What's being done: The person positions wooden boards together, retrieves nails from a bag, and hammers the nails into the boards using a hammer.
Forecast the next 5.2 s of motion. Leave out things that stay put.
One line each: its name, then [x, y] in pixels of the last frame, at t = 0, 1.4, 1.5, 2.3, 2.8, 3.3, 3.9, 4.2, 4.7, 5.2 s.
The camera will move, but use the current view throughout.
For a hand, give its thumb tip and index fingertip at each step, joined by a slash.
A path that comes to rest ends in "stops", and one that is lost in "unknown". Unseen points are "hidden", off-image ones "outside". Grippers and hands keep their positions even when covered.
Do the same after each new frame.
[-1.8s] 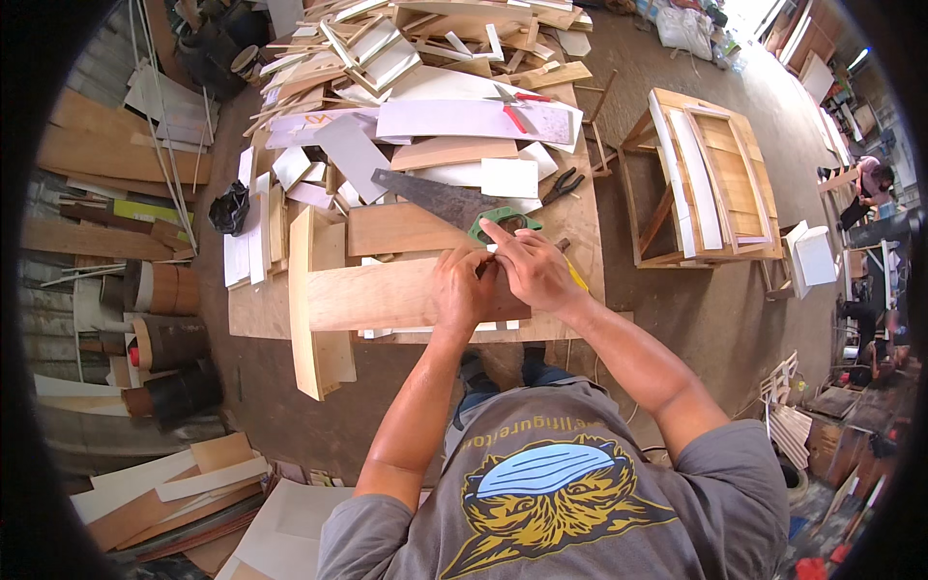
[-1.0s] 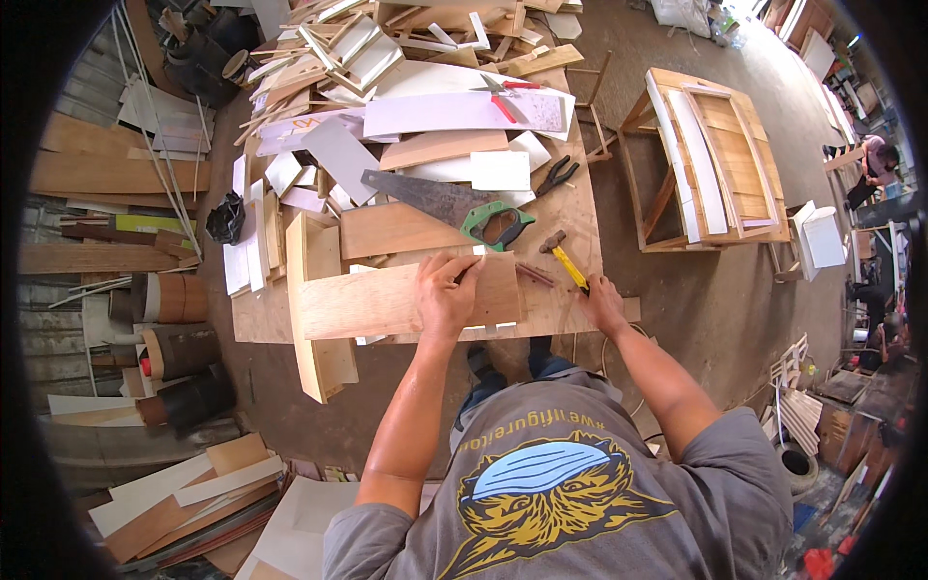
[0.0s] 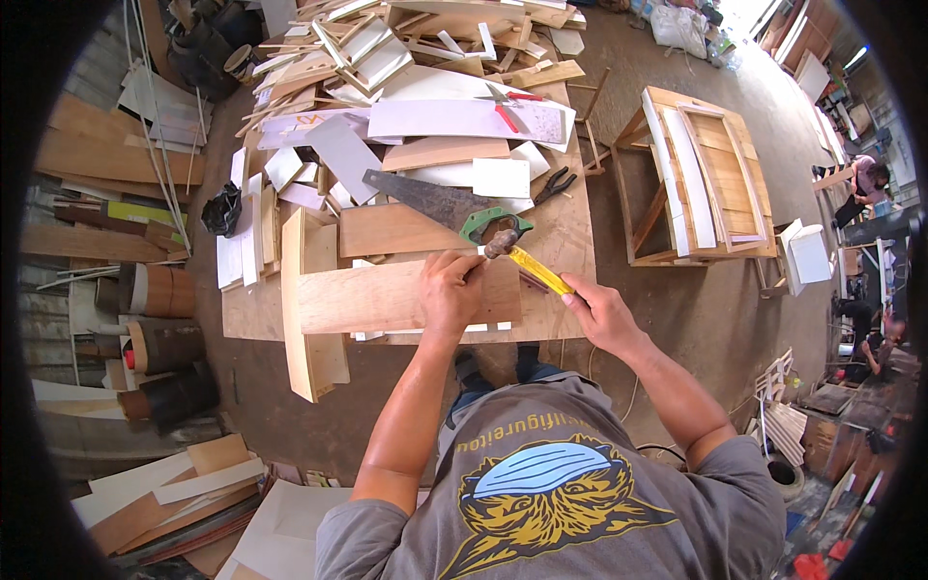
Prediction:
left hand: [482, 265]/[480, 260] [480, 267]/[479, 261] [479, 267]/[478, 261] [481, 274]/[474, 255] [451, 243]/[438, 269] stops
right hand: [565, 298]/[563, 279] [563, 302]/[556, 276] [564, 302]/[557, 276] [575, 297]/[569, 269] [568, 310]/[564, 281] [564, 313]/[561, 283] [561, 313]/[558, 285] stops

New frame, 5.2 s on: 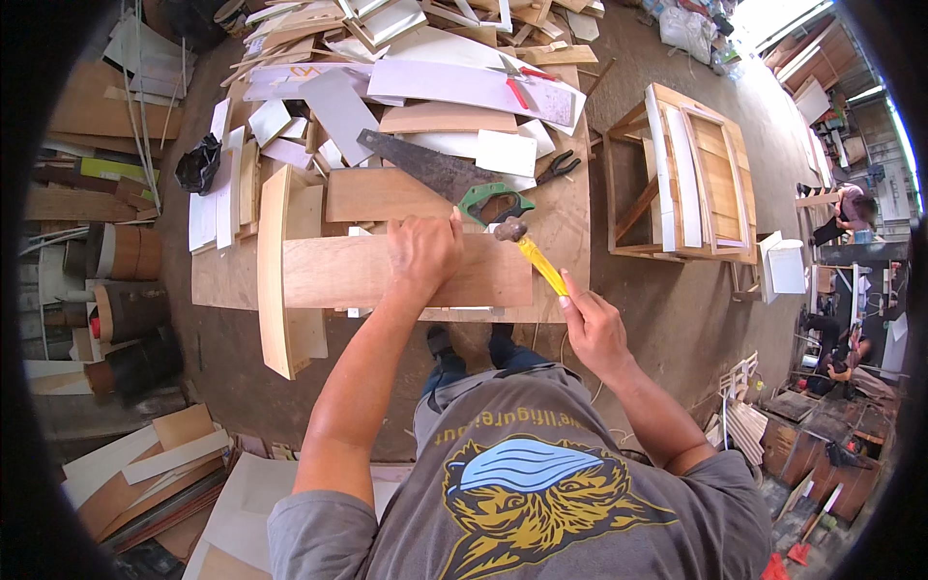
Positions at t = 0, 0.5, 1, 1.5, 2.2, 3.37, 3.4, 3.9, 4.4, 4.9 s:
yellow-handled hammer: [539, 261] [546, 265] [538, 266] [535, 261] [535, 258] [535, 260] [532, 258] [533, 260] [531, 265] [595, 245]
left hand: [456, 215]/[439, 242] [457, 218]/[440, 243] [457, 217]/[437, 244] [458, 218]/[441, 243] [455, 215]/[440, 241] [453, 214]/[438, 240] [453, 213]/[438, 239] [453, 214]/[438, 240] [454, 214]/[438, 239] [478, 219]/[449, 234]
right hand: [564, 303]/[564, 272] [565, 307]/[568, 276] [565, 305]/[563, 276] [562, 301]/[563, 266] [562, 305]/[561, 272] [560, 303]/[559, 271] [560, 302]/[559, 270] [557, 301]/[557, 269] [553, 304]/[554, 270] [593, 274]/[597, 261]

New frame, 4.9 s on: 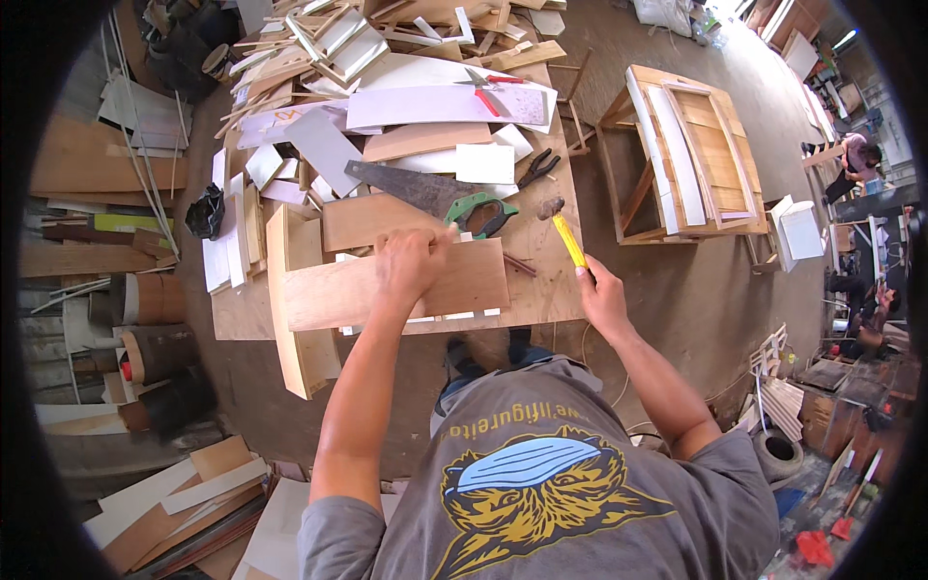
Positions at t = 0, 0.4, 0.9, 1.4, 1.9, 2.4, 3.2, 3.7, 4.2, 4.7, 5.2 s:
yellow-handled hammer: [567, 239] [566, 253] [559, 247] [548, 252] [548, 252] [548, 252] hidden hidden hidden hidden hidden
black plastic bag: [206, 213] [206, 213] [206, 213] [206, 213] [206, 213] [206, 213] [206, 213] [206, 213] [228, 210] [239, 215] [248, 193]
left hand: [452, 232]/[431, 250] [465, 244]/[435, 258] [440, 242]/[421, 234] [326, 327]/[292, 332] [373, 332]/[342, 322] [363, 342]/[343, 320] [248, 332]/[250, 324] [220, 275]/[218, 266] [218, 217]/[202, 209] [224, 232]/[224, 226] [232, 209]/[235, 204]
right hand: [579, 268]/[583, 255] [575, 278]/[578, 272] [567, 277]/[567, 255] [536, 272]/[532, 258] [514, 275]/[511, 257] [462, 346]/[466, 332] [258, 338]/[247, 327] [231, 288]/[229, 277] [236, 252]/[257, 230] [250, 275]/[278, 268] [253, 245]/[282, 247]

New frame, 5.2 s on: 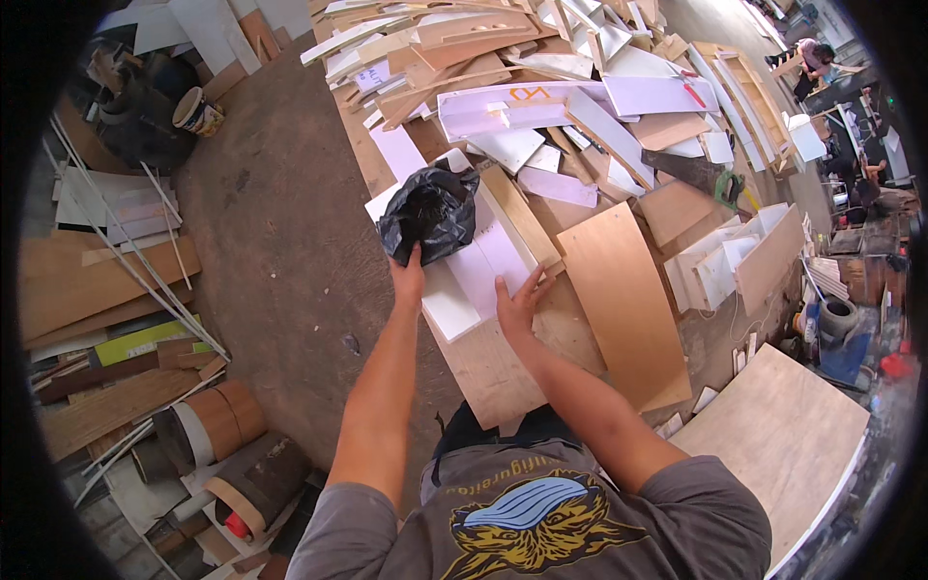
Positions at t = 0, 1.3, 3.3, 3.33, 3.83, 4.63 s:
black plastic bag: [429, 215] [426, 247] [436, 239] stops
bunch of small nails: hidden hidden [460, 243] [459, 252] [591, 314] [584, 365]
left hand: [416, 242]/[398, 237] [404, 280]/[408, 277] [452, 249]/[454, 244] [457, 252]/[460, 250] [596, 304]/[590, 312] [586, 357]/[587, 358]
right hand: [495, 278]/[544, 265] [439, 254]/[435, 250] [462, 237]/[462, 247] [466, 243]/[466, 254] [594, 300]/[589, 309] [649, 349]/[650, 351]

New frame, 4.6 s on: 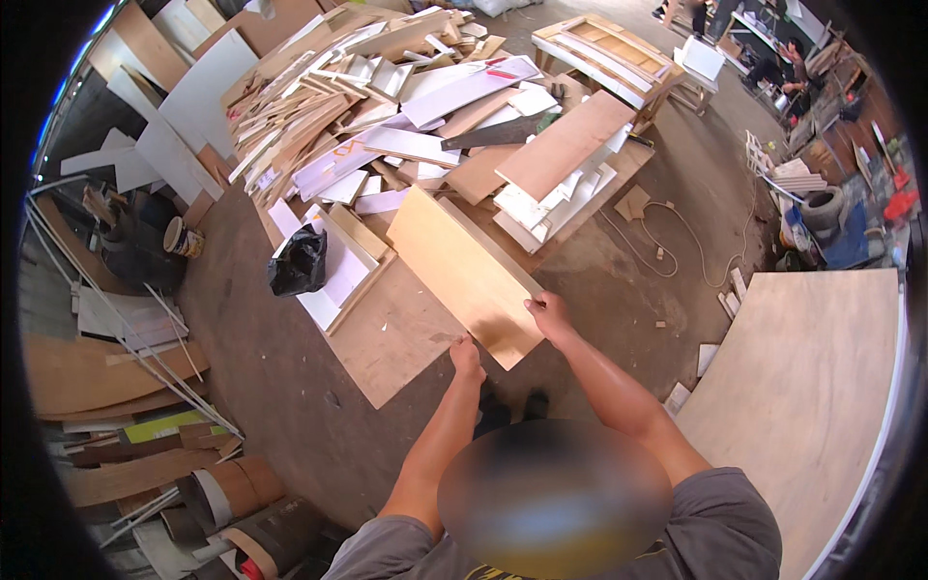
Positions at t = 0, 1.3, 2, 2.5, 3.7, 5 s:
yellow-handled hammer: hidden hidden [636, 132] [636, 132] [592, 137] [530, 114]
bunch of small nails: [467, 339] [410, 321] [493, 268] [600, 214] [588, 133] [534, 162]
left hand: [463, 330]/[470, 333] [415, 316]/[412, 320] [500, 271]/[494, 265] [609, 212]/[600, 212] [593, 128]/[589, 130] [542, 159]/[533, 160]
right hand: [523, 303]/[531, 307] [454, 294]/[458, 293] [497, 258]/[504, 259] [609, 203]/[611, 207] [607, 155]/[608, 147] [547, 147]/[555, 150]

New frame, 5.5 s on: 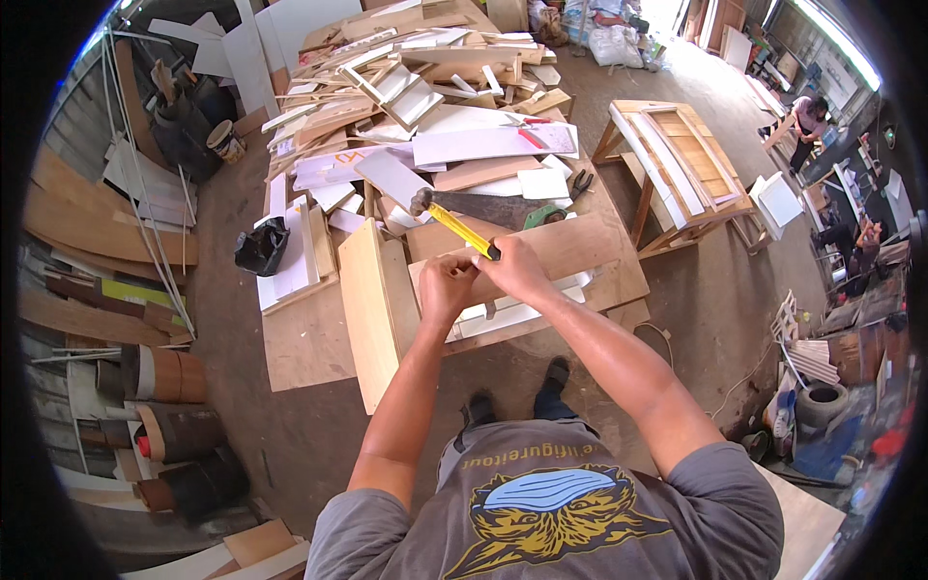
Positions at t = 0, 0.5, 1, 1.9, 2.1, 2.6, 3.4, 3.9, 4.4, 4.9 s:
yellow-handled hammer: [455, 226] [491, 207] [487, 208] [493, 208] [492, 209] [491, 209] [509, 244] [513, 255] [511, 255] [525, 257]
bunch of small nails: [464, 265] [456, 252] [454, 249] [462, 247] [461, 248] [465, 248] [467, 249] [466, 251] [466, 252] hidden
left hand: [476, 267]/[470, 262] [465, 255]/[459, 249] [462, 252]/[456, 247] [470, 249]/[463, 246] [471, 249]/[462, 246] [473, 249]/[464, 246] [474, 251]/[468, 248] [474, 252]/[468, 250] [472, 254]/[467, 250] [466, 253]/[460, 245]
right hand: [476, 260]/[492, 258] [497, 242]/[512, 248] [493, 246]/[504, 250] [498, 242]/[513, 248] [498, 245]/[514, 249] [499, 244]/[515, 248] [529, 271]/[534, 259] [537, 280]/[539, 271] [534, 284]/[538, 272] [545, 285]/[549, 274]

